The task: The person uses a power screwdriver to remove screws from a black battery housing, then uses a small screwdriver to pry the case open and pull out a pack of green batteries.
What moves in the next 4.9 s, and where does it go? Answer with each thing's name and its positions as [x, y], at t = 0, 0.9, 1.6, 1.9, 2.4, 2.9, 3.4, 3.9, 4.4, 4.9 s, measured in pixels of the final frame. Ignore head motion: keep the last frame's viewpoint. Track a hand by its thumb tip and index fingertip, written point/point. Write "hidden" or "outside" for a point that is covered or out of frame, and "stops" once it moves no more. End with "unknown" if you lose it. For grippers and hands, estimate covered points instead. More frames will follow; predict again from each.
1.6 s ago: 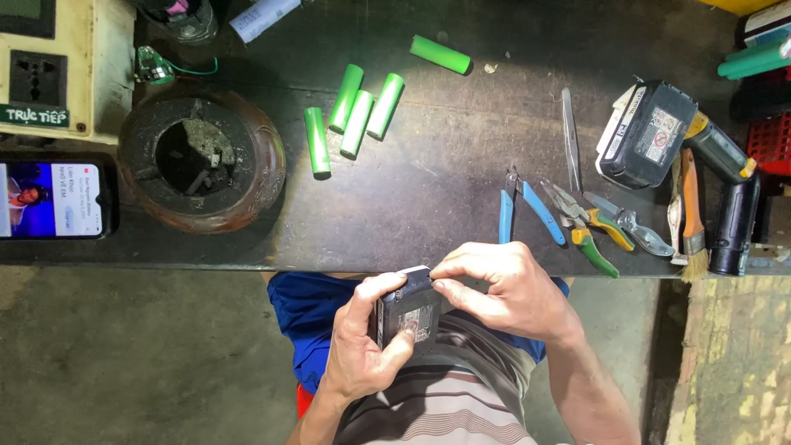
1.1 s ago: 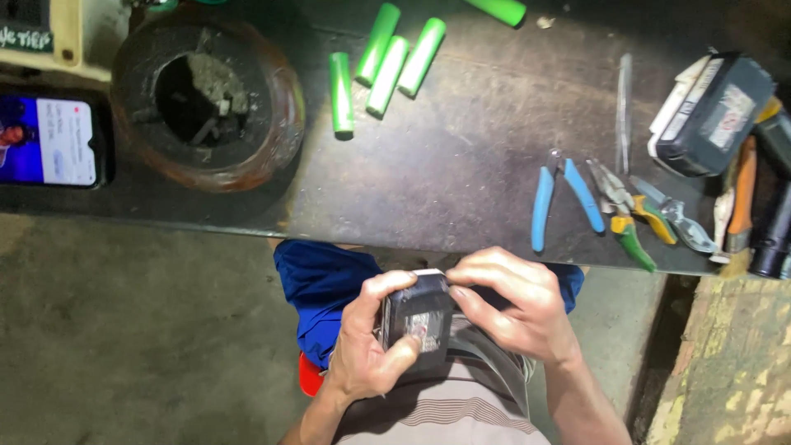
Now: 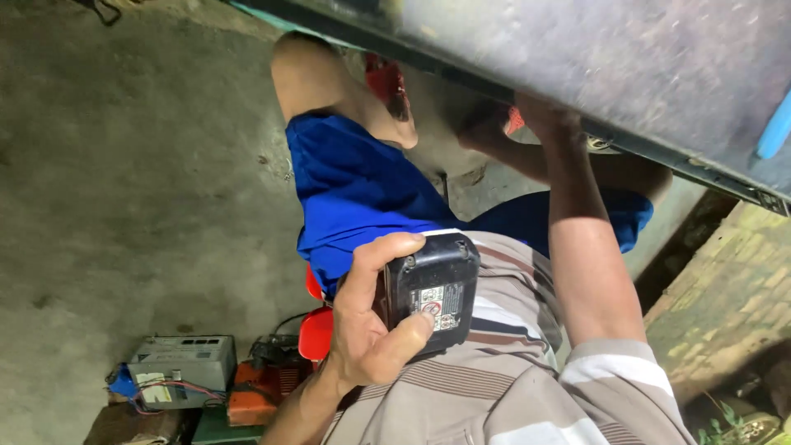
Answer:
black battery housing: [431, 294] [521, 324] [694, 262] outside outside outside outside outside outside outside
left hand: [420, 321]/[415, 244] [508, 348]/[519, 271] [691, 289]/[723, 145] outside outside outside outside outside outside outside
right hand: [513, 63]/[523, 74] [625, 140]/[641, 133] outside outside outside [782, 343]/outside [762, 336]/outside outside [761, 385]/outside [785, 398]/outside

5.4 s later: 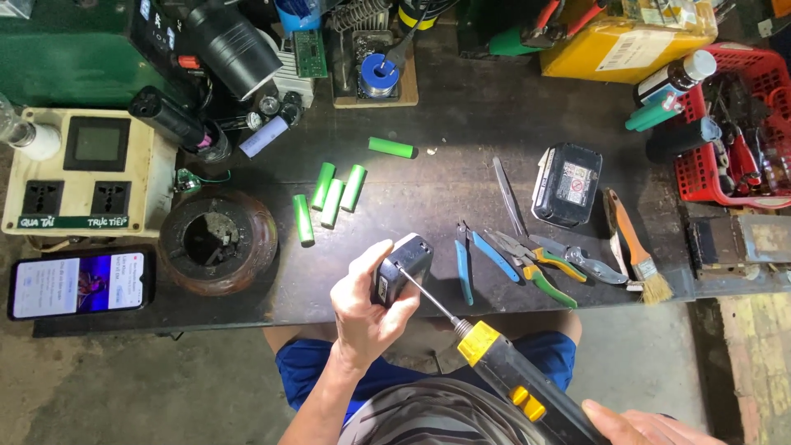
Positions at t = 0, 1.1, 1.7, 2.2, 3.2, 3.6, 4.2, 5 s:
black battery housing: [402, 269] [401, 275] [399, 274] [378, 264] [377, 265] [382, 271] [388, 271] [387, 265]
black and yellow power screwdriver: [525, 388] [517, 395] [517, 398] [518, 388] [519, 366] [521, 374] [533, 374] [543, 379]
left hand: [414, 289]/[384, 247] [410, 288]/[392, 252] [410, 291]/[393, 253] [393, 280]/[362, 247] [394, 274]/[370, 241] [403, 280]/[378, 246] [405, 282]/[385, 247] [407, 282]/[390, 242]
right hand: outside/[582, 398] outside/[564, 404] outside/[562, 404] unknown

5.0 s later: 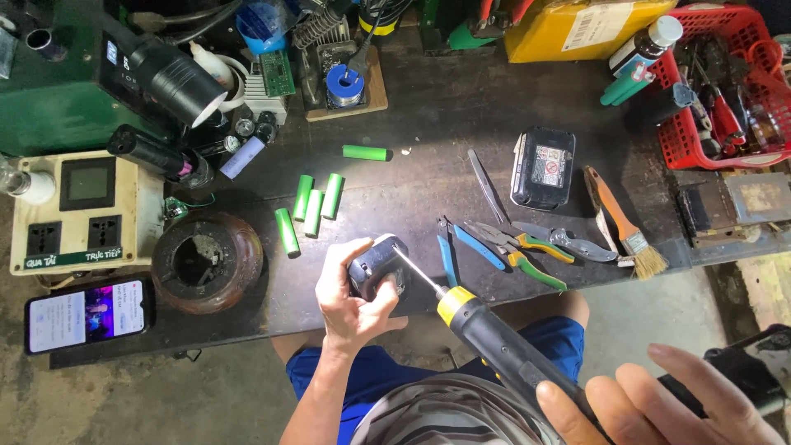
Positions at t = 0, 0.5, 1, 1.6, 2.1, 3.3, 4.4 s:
black battery housing: [377, 267] [384, 246] [386, 240] [383, 246] [383, 246] [383, 246] [396, 226]
black and yellow power screwdriver: [513, 361] [550, 347] [501, 325] [463, 345] [463, 348] [579, 347] [505, 322]
left hand: [388, 281]/[367, 244] [387, 237]/[378, 210] [376, 235]/[358, 203] [401, 324]/[426, 291] [405, 321]/[427, 296] [369, 268]/[416, 244] [410, 244]/[391, 195]
right hand: [592, 424]/[546, 390] [579, 414]/[609, 366] [515, 383]/[539, 330] [473, 398]/[505, 347] [468, 396]/[505, 349] [607, 408]/[597, 353] [525, 366]/[533, 329]

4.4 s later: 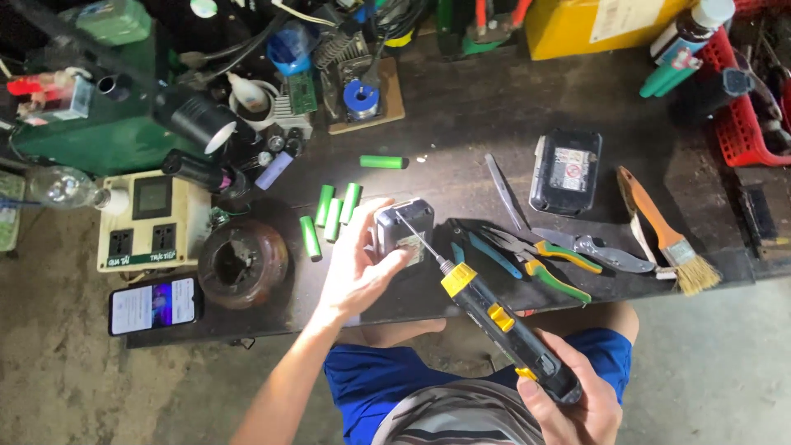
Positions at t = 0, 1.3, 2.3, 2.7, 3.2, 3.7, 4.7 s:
black battery housing: [403, 232] [394, 230] [389, 234] [387, 234] [388, 233] [381, 233] [379, 232]
black and yellow power screwdriver: [509, 331] [495, 366] [482, 366] [478, 362] [476, 361] [468, 363] [492, 329]
left hand: [407, 251]/[393, 203] [394, 254]/[374, 217] [392, 260]/[369, 224] [392, 260]/[369, 224] [391, 258]/[368, 222] [384, 258]/[358, 222] [388, 228]/[373, 199]
right hand: [526, 377]/[540, 340] [508, 437]/[538, 379] [501, 407]/[525, 367] [492, 406]/[523, 362] [493, 402]/[518, 361] [489, 403]/[512, 364] [502, 375]/[529, 333]

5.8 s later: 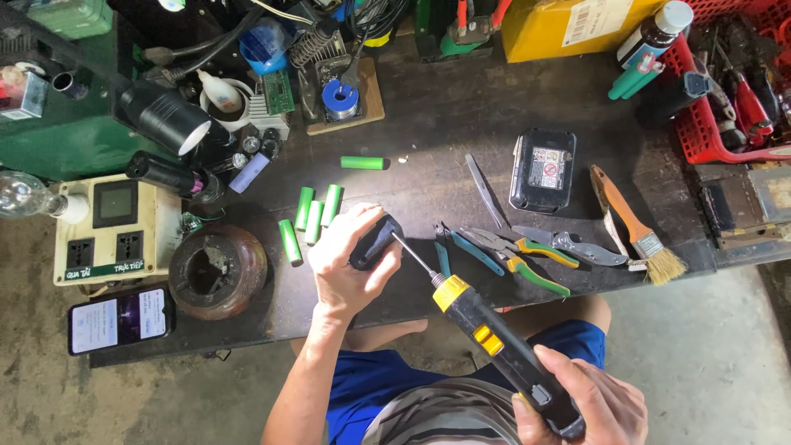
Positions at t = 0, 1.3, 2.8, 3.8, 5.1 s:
black battery housing: [376, 242] [375, 246] [381, 273] [347, 246] [353, 259]
black and yellow power screwdriver: [504, 351] [500, 350] [504, 324] [471, 358] [469, 371]
left hand: [395, 243]/[378, 212] [393, 247]/[376, 215] [369, 291]/[376, 259] [365, 261]/[338, 233] [369, 271]/[346, 240]
right hand: [523, 388]/[547, 347] [520, 388]/[541, 349] [534, 383]/[523, 336] [488, 396]/[507, 357] [480, 416]/[505, 370]

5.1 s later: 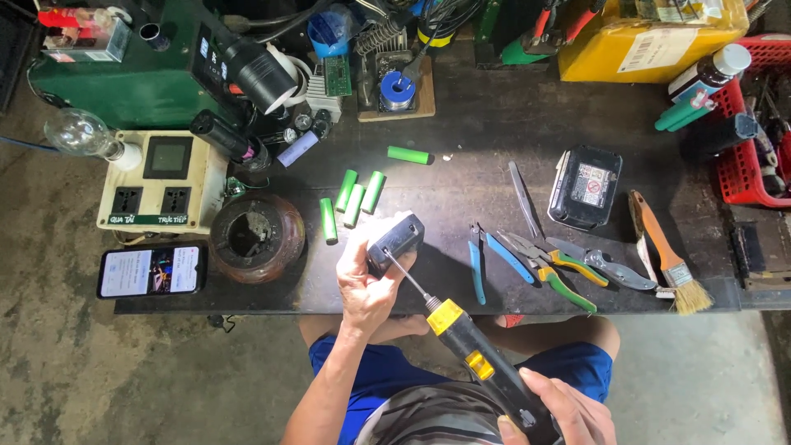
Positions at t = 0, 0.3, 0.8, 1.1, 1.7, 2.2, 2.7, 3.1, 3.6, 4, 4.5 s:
black battery housing: [394, 242] [394, 243] [371, 232] [388, 249] [384, 253] [384, 255] [383, 255] [385, 257] [306, 294] [342, 353] [421, 250]
black and yellow power screwdriver: [489, 368] [480, 374] [488, 388] [518, 365] [501, 369] [496, 371] [493, 372] [494, 375] [546, 441] [509, 364] [490, 359]
left hand: [408, 256]/[390, 223] [409, 256]/[390, 223] [387, 240]/[357, 209] [404, 253]/[386, 229] [402, 262]/[388, 231] [402, 270]/[391, 237] [402, 267]/[391, 235] [403, 267]/[393, 234] [290, 286]/[278, 258] [313, 331]/[332, 306] [428, 272]/[414, 228]
right hand: [496, 413]/[526, 372] [474, 417]/[515, 369] [495, 425]/[530, 386] [510, 409]/[569, 381] [510, 410]/[542, 369] [506, 412]/[538, 375] [502, 412]/[533, 376] [504, 409]/[533, 375] outside/[565, 426] [517, 340]/[513, 354] [493, 337]/[485, 341]

